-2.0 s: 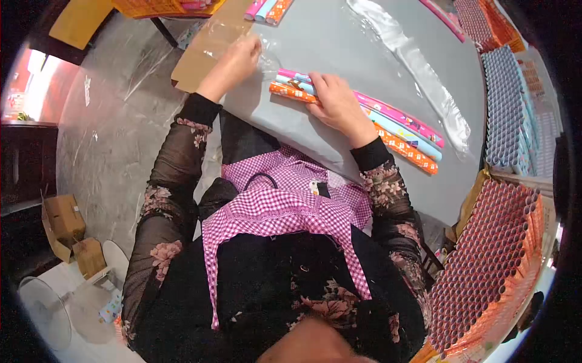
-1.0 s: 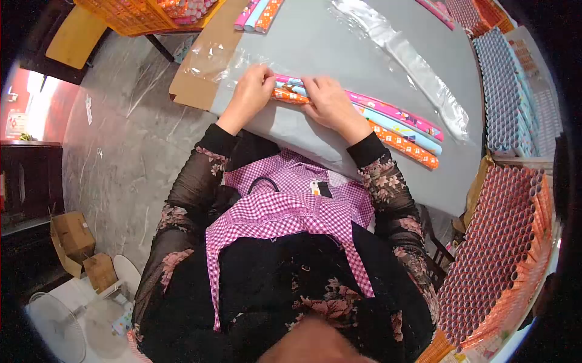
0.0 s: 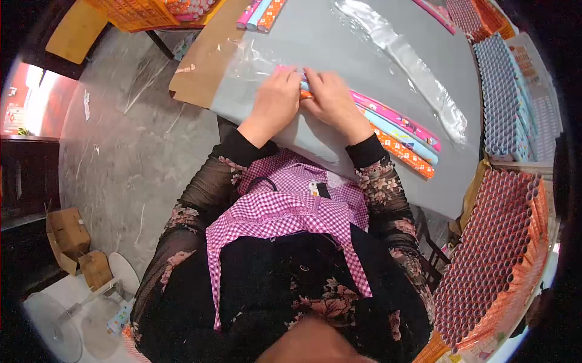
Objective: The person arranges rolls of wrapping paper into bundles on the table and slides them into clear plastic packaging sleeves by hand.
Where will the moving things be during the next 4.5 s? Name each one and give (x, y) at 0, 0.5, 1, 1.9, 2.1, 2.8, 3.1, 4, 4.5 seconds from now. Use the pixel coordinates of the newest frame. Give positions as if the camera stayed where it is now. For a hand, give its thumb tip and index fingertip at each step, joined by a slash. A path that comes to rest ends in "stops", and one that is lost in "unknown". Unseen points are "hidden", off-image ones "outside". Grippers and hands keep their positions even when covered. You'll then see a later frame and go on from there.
bundle of three wrapping paper rolls (pink, blue, orange): (357, 107) (359, 109) (360, 108) (363, 112) (361, 115) (357, 116) (360, 121) (352, 121) (341, 118)
clear plastic sleeve: (236, 62) (240, 62) (234, 64) (242, 76) (240, 76) (232, 75) (238, 78) (239, 79) (253, 78)
left hand: (295, 85)/(295, 80) (302, 86)/(302, 78) (289, 101)/(285, 94) (310, 111)/(309, 117) (304, 103)/(297, 73) (303, 116)/(306, 79) (311, 123)/(314, 83) (304, 100)/(300, 100) (336, 112)/(332, 113)
right hand: (306, 100)/(306, 69) (309, 95)/(307, 64) (311, 94)/(309, 66) (311, 97)/(314, 65) (308, 100)/(312, 68) (371, 144)/(378, 107) (388, 156)/(393, 125) (383, 159)/(390, 127) (369, 152)/(375, 121)

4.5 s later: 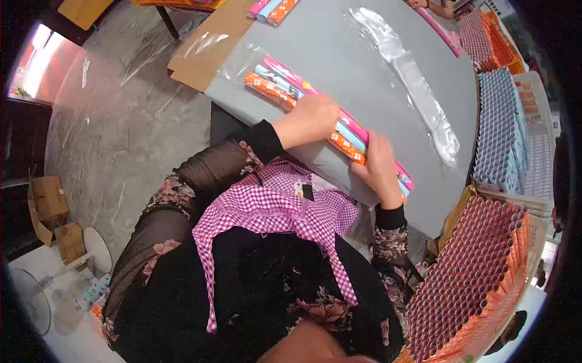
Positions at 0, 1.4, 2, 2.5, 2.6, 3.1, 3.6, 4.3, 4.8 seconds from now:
bundle of three wrapping paper rolls (pink, blue, orange): (335, 123) (292, 89) (302, 100) (301, 96) (294, 91) (290, 95) (302, 106) (286, 92) (279, 89)
clear plastic sleeve: (253, 69) (270, 71) (284, 84) (288, 84) (286, 83) (290, 95) (302, 106) (286, 92) (279, 89)
left hand: (331, 116)/(326, 116) (353, 151)/(347, 148) (353, 154)/(352, 149) (360, 164)/(354, 159) (362, 168)/(356, 165) (374, 199)/(371, 197) (356, 185)/(366, 171) (300, 142)/(328, 102) (318, 137)/(337, 97)
right hand: (357, 160)/(368, 131) (347, 168)/(369, 137) (365, 174)/(386, 151) (390, 180)/(380, 162) (392, 180)/(378, 159) (399, 181)/(370, 161) (381, 179)/(374, 163) (390, 171)/(379, 153) (401, 157)/(385, 145)

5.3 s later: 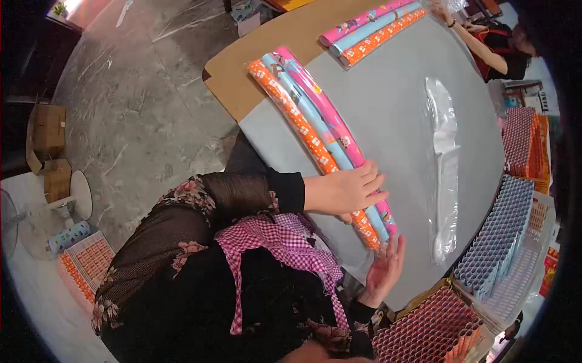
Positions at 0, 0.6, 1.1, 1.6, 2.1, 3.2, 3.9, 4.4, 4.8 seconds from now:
bundle of three wrapping paper rolls (pink, blue, orange): (327, 142) (332, 144) (333, 140) (332, 147) (349, 168) (352, 178) (344, 172) (335, 154) (332, 151)
clear plastic sleeve: (327, 142) (334, 147) (337, 148) (337, 154) (355, 179) (356, 186) (349, 181) (340, 163) (338, 160)
left hand: (348, 218)/(383, 190) (307, 166)/(344, 130) (311, 169)/(347, 135) (315, 173)/(353, 142) (324, 174)/(358, 134) unknown
right hand: (396, 255)/(400, 236) (375, 252)/(395, 241) (376, 248)/(391, 235) (380, 246)/(389, 237) (402, 264)/(408, 257) (383, 256)/(388, 240) (387, 248)/(387, 239) (392, 239)/(387, 243) (396, 240)/(394, 244)

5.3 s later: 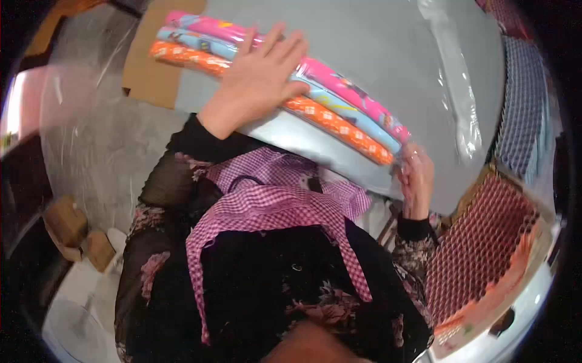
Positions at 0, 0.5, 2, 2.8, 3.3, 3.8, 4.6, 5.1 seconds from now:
bundle of three wrapping paper rolls (pink, blue, orange): (293, 82) (288, 76) (302, 83) (288, 73) (297, 81) (314, 87) (299, 81) (314, 91)
clear plastic sleeve: (304, 87) (299, 82) (313, 90) (300, 79) (308, 87) (325, 94) (310, 87) (325, 97)
left hand: (303, 85)/(302, 44) (308, 91)/(305, 45) (303, 84)/(302, 44) (311, 90)/(304, 45) (305, 84)/(305, 44) (304, 86)/(309, 45) (313, 96)/(307, 48) (312, 96)/(311, 49)
right hand: (407, 148)/(402, 146) (398, 151)/(398, 156) (393, 161)/(387, 161) (392, 160)/(388, 162) (389, 163)/(386, 165) (391, 162)/(385, 163) (398, 158)/(393, 158) (402, 150)/(397, 152)

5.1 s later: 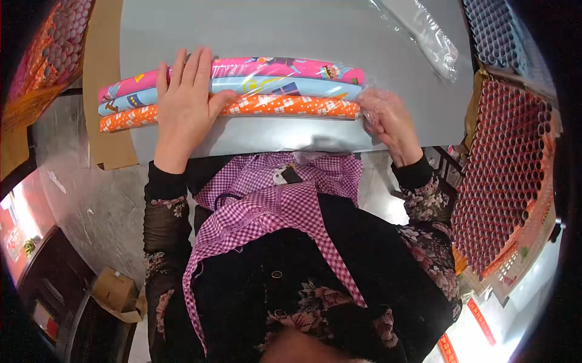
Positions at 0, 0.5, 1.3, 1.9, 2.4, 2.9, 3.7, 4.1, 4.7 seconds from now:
bundle of three wrapping paper rolls (pink, blue, orange): (231, 86) (222, 91) (200, 94) (213, 92) (217, 83) (219, 81) (210, 79) (216, 76) (203, 80)
clear plastic sleeve: (245, 85) (235, 90) (213, 92) (227, 91) (232, 82) (235, 79) (226, 77) (244, 74) (211, 79)
left hand: (233, 91)/(207, 52) (229, 95)/(203, 56) (221, 106)/(190, 69) (224, 95)/(199, 61) (223, 82)/(199, 49) (214, 77)/(195, 48) (212, 80)/(193, 52) (208, 80)/(189, 49) (212, 84)/(184, 50)
right hand: (360, 94)/(358, 99) (373, 100)/(363, 94) (359, 82)/(360, 90) (361, 83)/(354, 86) (349, 84)/(350, 93) (356, 96)/(355, 105) (360, 95)/(357, 95) (403, 95)/(409, 72) (344, 88)/(341, 51)

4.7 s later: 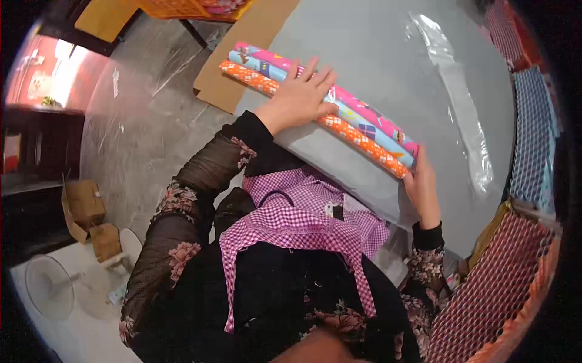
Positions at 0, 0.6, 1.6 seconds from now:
bundle of three wrapping paper rolls (pink, blue, orange): (327, 102) (330, 103) (328, 120)
clear plastic sleeve: (333, 105) (334, 107) (331, 127)
left hand: (333, 109)/(330, 74) (225, 54)/(225, 44) (325, 108)/(325, 81)
right hand: (408, 168)/(420, 141) (403, 205)/(395, 209) (361, 221)/(356, 224)

